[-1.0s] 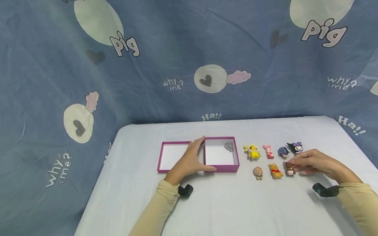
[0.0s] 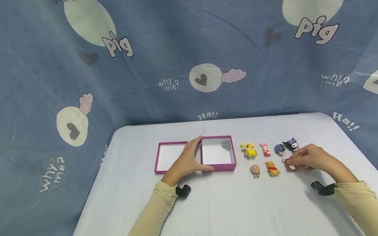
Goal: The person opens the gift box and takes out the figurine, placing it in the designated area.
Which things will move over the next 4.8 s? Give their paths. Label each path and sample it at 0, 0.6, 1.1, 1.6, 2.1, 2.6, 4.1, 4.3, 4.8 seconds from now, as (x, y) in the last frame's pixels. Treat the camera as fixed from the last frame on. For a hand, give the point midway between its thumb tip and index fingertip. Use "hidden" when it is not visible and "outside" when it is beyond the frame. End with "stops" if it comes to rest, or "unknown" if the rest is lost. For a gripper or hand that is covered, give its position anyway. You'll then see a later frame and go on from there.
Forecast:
right hand: (282, 162) (279, 164) (279, 158) (256, 151) (232, 144) (216, 147) (207, 148) (208, 147) (210, 146)

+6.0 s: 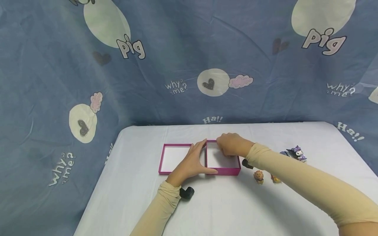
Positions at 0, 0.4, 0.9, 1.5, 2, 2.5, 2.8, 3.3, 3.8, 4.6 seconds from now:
small gray figurine: hidden hidden (228, 153) (232, 151) (239, 150) (249, 151) (255, 154) (270, 158) (282, 160) (301, 168)
right hand: (220, 150) (220, 154) (219, 151) (224, 147) (232, 146) (242, 146) (248, 148) (263, 153) (275, 156) (292, 163)

